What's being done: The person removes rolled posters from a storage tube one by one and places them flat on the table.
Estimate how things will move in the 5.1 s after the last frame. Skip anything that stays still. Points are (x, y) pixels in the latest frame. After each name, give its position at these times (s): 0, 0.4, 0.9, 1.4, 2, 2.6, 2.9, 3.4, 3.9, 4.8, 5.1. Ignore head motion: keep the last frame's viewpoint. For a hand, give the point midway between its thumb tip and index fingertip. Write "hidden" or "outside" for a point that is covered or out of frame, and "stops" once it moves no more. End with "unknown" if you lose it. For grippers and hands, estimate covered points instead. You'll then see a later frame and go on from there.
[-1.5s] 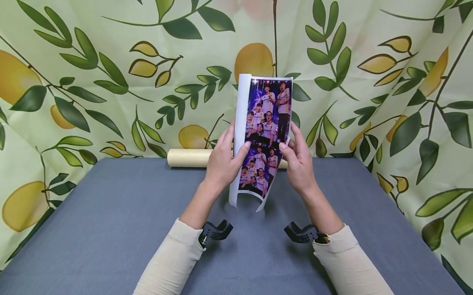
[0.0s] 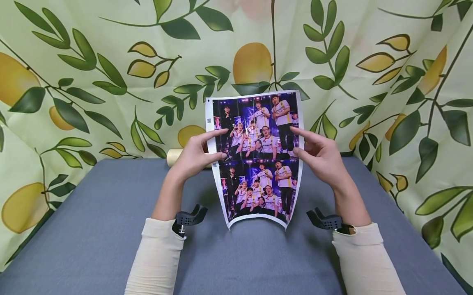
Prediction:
group photo poster with white back: (255, 158) (254, 162) (254, 166) (254, 168) (254, 170) (254, 164) (258, 170) (257, 172) (255, 171) (251, 172) (245, 146)
left hand: (228, 142) (229, 142) (225, 143) (224, 143) (223, 143) (222, 140) (228, 144) (226, 137) (225, 138) (225, 135) (208, 119)
right hand: (295, 139) (291, 145) (291, 146) (293, 148) (294, 148) (297, 138) (295, 138) (294, 139) (296, 134) (294, 132) (285, 141)

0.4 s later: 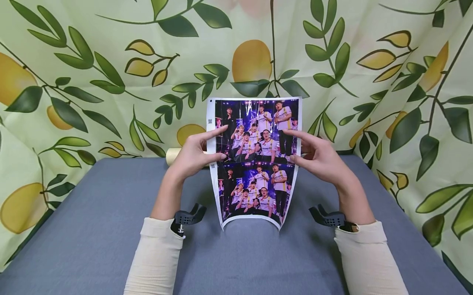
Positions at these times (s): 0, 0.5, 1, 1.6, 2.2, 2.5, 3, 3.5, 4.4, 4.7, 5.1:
group photo poster with white back: (253, 161) (253, 165) (254, 167) (253, 169) (253, 163) (257, 169) (257, 171) (254, 170) (251, 171) (245, 144) (245, 146)
left hand: (228, 141) (224, 142) (223, 142) (222, 142) (221, 138) (227, 143) (225, 136) (224, 137) (224, 133) (207, 118) (208, 118)
right hand: (291, 144) (291, 145) (293, 146) (294, 147) (296, 137) (294, 136) (293, 138) (296, 132) (294, 131) (285, 140) (284, 144)

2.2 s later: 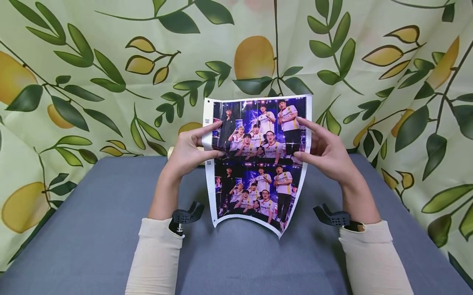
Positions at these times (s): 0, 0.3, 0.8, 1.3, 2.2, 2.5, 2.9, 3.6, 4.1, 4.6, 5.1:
group photo poster with white back: (256, 162) (260, 169) (259, 171) (257, 170) (253, 171) (247, 144) (248, 145) (241, 150) (241, 175) (242, 180) (241, 180)
left hand: (223, 138) (229, 143) (227, 135) (226, 136) (226, 133) (208, 117) (209, 117) (212, 161) (215, 180) (218, 186) (217, 186)
right hand: (300, 136) (298, 135) (297, 137) (299, 132) (297, 130) (288, 139) (287, 143) (277, 151) (275, 179) (274, 187) (274, 185)

